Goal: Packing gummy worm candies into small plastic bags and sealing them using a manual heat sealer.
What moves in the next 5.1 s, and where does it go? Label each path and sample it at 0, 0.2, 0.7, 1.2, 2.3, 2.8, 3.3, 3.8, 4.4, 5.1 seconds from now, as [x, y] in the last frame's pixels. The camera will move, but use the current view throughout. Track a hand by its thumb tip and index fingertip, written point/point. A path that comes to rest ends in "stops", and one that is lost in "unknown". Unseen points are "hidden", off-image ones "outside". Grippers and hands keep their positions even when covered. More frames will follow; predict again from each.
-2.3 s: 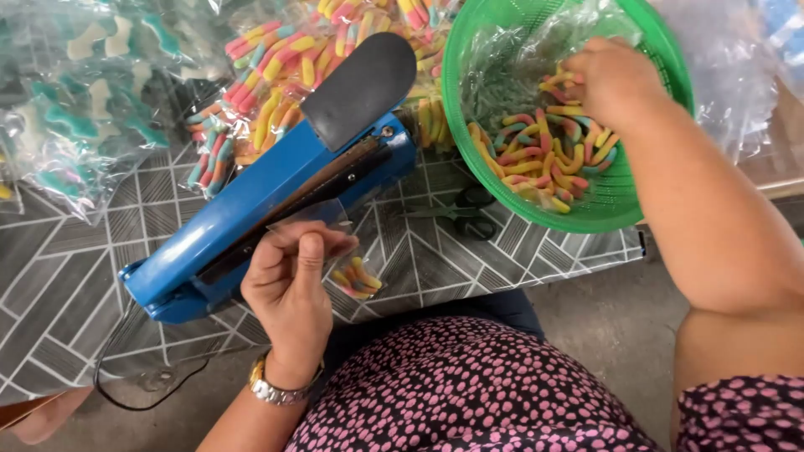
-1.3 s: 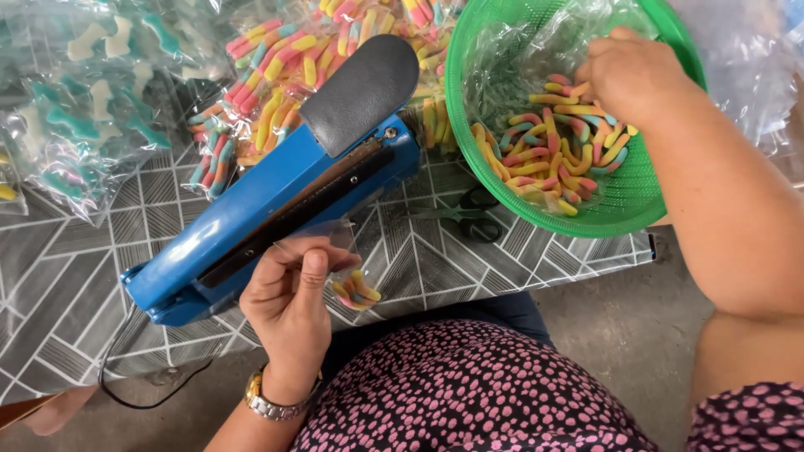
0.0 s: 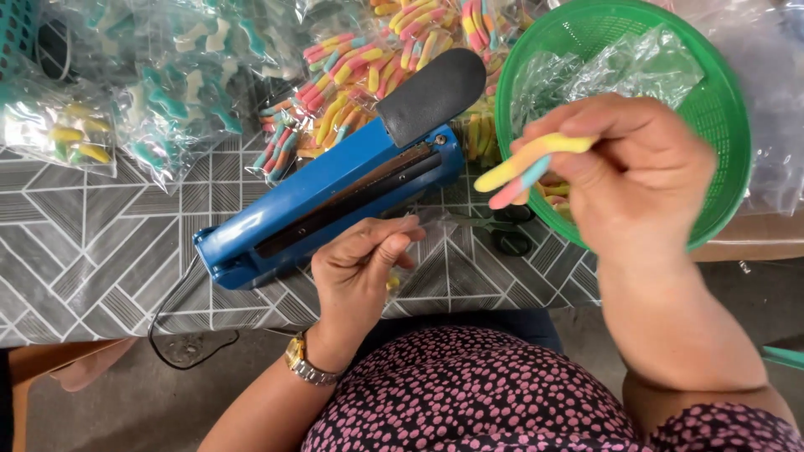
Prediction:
small clear bag with gummy worms: [404, 254] [399, 257] [392, 254] [406, 249] [397, 269] [394, 279] [410, 269] [404, 280] [387, 275] [371, 282]
bunch of gummy worms: [530, 166] [455, 175] [442, 202] [429, 214] [407, 234] [412, 241] [417, 248] [404, 262] [383, 262] [360, 263]
left hand: [406, 242]/[415, 226] [405, 243]/[413, 223] [397, 237]/[403, 216] [402, 237]/[409, 216] [416, 250]/[396, 192] [398, 244]/[382, 175] [426, 272]/[429, 245] [423, 272]/[427, 251] [386, 248]/[392, 236] [378, 282]/[370, 247]
right hand: [548, 148]/[570, 130] [482, 165]/[498, 152] [469, 200]/[457, 184] [449, 215]/[438, 203] [416, 223]/[396, 211] [404, 242]/[396, 234] [428, 214]/[420, 229] [411, 237]/[402, 252] [398, 237]/[400, 236] [370, 227]/[380, 213]

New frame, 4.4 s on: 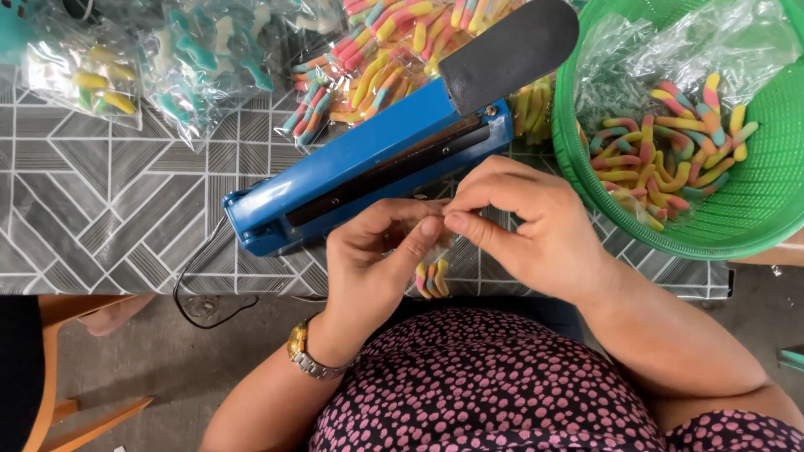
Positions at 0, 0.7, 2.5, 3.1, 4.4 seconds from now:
small clear bag with gummy worms: [432, 257] [409, 261] [395, 235] stops
bunch of gummy worms: [425, 242] [398, 240] [383, 206] stops
blue heat sealer with black handle: [387, 141] [387, 141] [374, 162] stops
left hand: [434, 228]/[440, 216] [415, 262]/[407, 223] [389, 218]/[411, 224] [390, 218]/[408, 226] [409, 238]/[415, 227]
right hand: [447, 217]/[448, 215] [413, 203]/[425, 189] [401, 49]/[415, 20] [423, 65]/[434, 46] [417, 70]/[437, 58]

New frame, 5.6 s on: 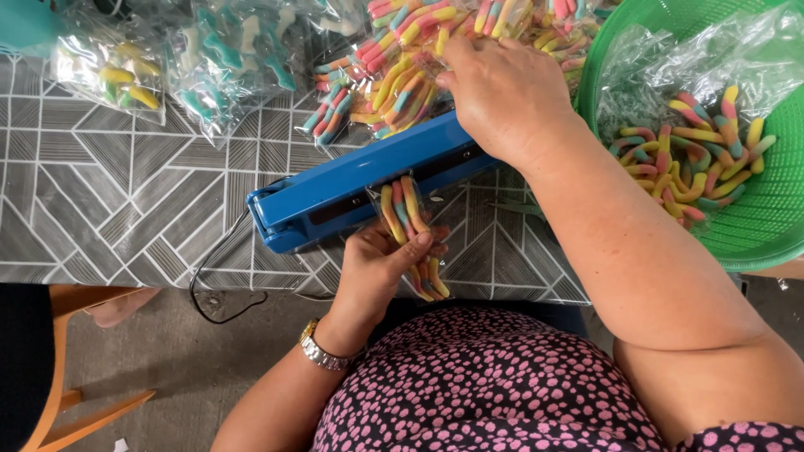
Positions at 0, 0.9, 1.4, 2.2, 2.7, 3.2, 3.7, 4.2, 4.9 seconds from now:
small clear bag with gummy worms: [413, 236] [413, 225] [411, 227] [410, 234] [414, 233] [422, 239] [427, 243] [425, 248] [448, 227]
bunch of gummy worms: [403, 208] [401, 208] [400, 208] [396, 213] [401, 209] [421, 232] [439, 240] [440, 241] [472, 214]
blue heat sealer with black handle: [397, 163] [405, 151] stops
left hand: [427, 237]/[434, 228] [420, 235]/[430, 226] [428, 230]/[432, 230] [430, 226]/[430, 232] [437, 227]/[436, 235] [449, 250]/[446, 250] [455, 260]/[454, 259] [462, 258]/[461, 258] [463, 276]/[466, 256]
right hand: [446, 77]/[450, 43] [461, 32]/[465, 38] [459, 198]/[443, 181] [416, 214]/[394, 183] [419, 151]/[430, 172] [437, 186]/[435, 183] [461, 207]/[477, 153] [464, 213]/[458, 201] [483, 174]/[479, 177]

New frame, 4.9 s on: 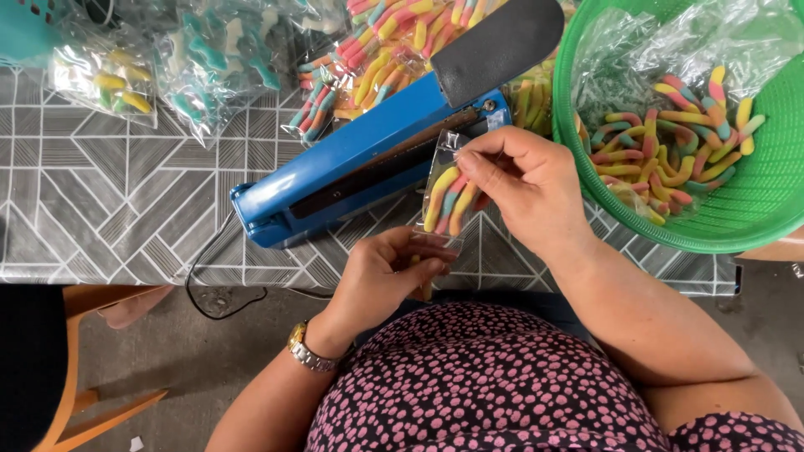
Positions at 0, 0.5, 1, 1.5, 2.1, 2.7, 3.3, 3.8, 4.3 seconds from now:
small clear bag with gummy worms: [440, 220] [727, 92] [673, 148] hidden hidden outside stops
bunch of gummy worms: [450, 201] [774, 79] [744, 113] hidden hidden hidden hidden hidden hidden
left hand: [444, 263]/[448, 243] [453, 295]/[457, 300] [408, 254]/[432, 251] [428, 268]/[440, 254] [435, 288]/[445, 280] [433, 278]/[430, 280] [473, 259]/[471, 249] [484, 234]/[484, 233] [477, 241]/[478, 235]
right hand: [455, 160]/[453, 163] [791, 92]/[780, 97] [771, 111]/[782, 127] unknown

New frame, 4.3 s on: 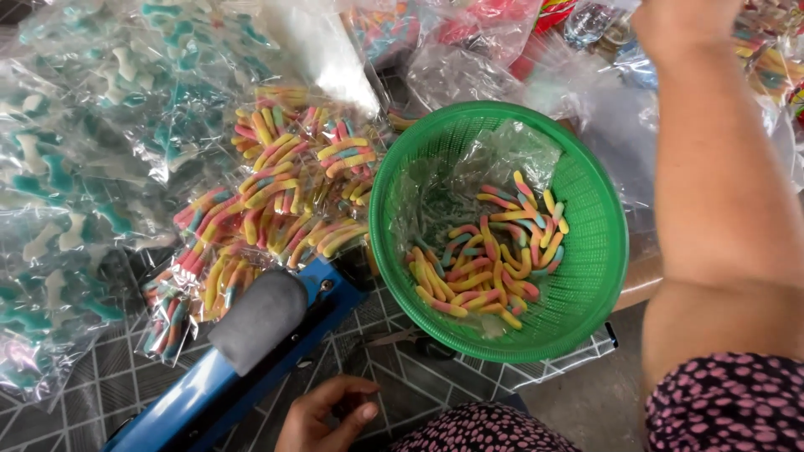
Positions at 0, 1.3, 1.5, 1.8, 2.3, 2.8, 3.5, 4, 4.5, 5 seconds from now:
stack of empty clear plastic bags: [628, 13] [308, 435] [326, 434] [337, 431] [330, 441] [312, 444] stops
single small clear plastic bag: hidden hidden hidden hidden [338, 408] [321, 429] [336, 435] outside outside outside
bunch of gummy worms: hidden hidden hidden hidden hidden hidden hidden hidden [527, 190] [513, 199]
left hand: [375, 403]/[378, 389] [289, 434]/[275, 419] [280, 432]/[274, 424] [283, 430]/[279, 429] outside/[272, 438] outside outside outside outside outside/[362, 447]
right hand: [658, 11]/[643, 8] [369, 379]/[348, 354] [395, 368]/[394, 362] [415, 377]/[408, 375] [405, 394]/[400, 383] [419, 379]/[401, 354] [415, 396]/[423, 414] outside [528, 210]/[531, 197] [522, 212]/[517, 193]

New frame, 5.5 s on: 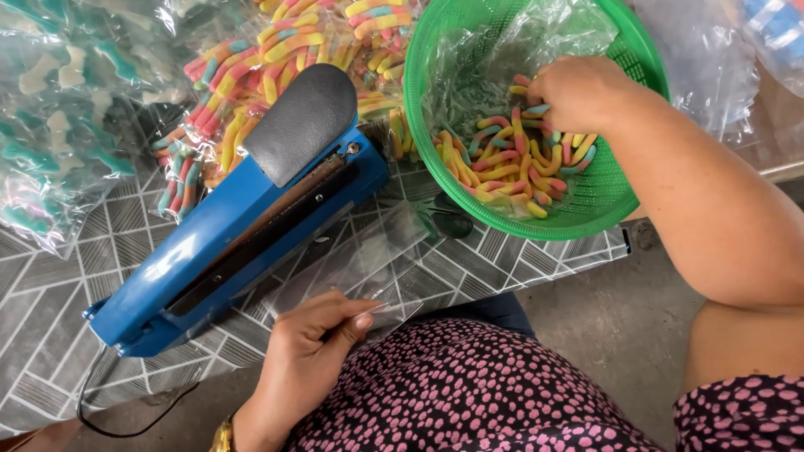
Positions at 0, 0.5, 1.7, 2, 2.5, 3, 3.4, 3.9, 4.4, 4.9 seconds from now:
single small clear plastic bag: [392, 314] [390, 318] [359, 303] [356, 300] [356, 293] [357, 323] [351, 346] [346, 356] [335, 355] [346, 314]
bunch of gummy worms: [533, 100] [521, 96] [413, 256] [387, 251] [376, 263] [371, 278] [357, 288] [353, 289] [343, 293] [350, 306]
left hand: [365, 317]/[380, 298] [369, 320]/[382, 306] [343, 301]/[358, 277] [343, 308]/[359, 274] [343, 300]/[343, 262] [361, 312]/[366, 279] [365, 307]/[373, 289] [370, 302]/[365, 290] [347, 303]/[317, 230] [373, 327]/[362, 297]
right hand: [549, 123]/[537, 102] [510, 124]/[522, 90] [432, 225]/[413, 212] [397, 229]/[385, 219] [392, 249]/[380, 236] [381, 267]/[360, 250] [376, 280]/[326, 262] [364, 277]/[321, 271] [359, 292]/[330, 280] [359, 332]/[358, 332]

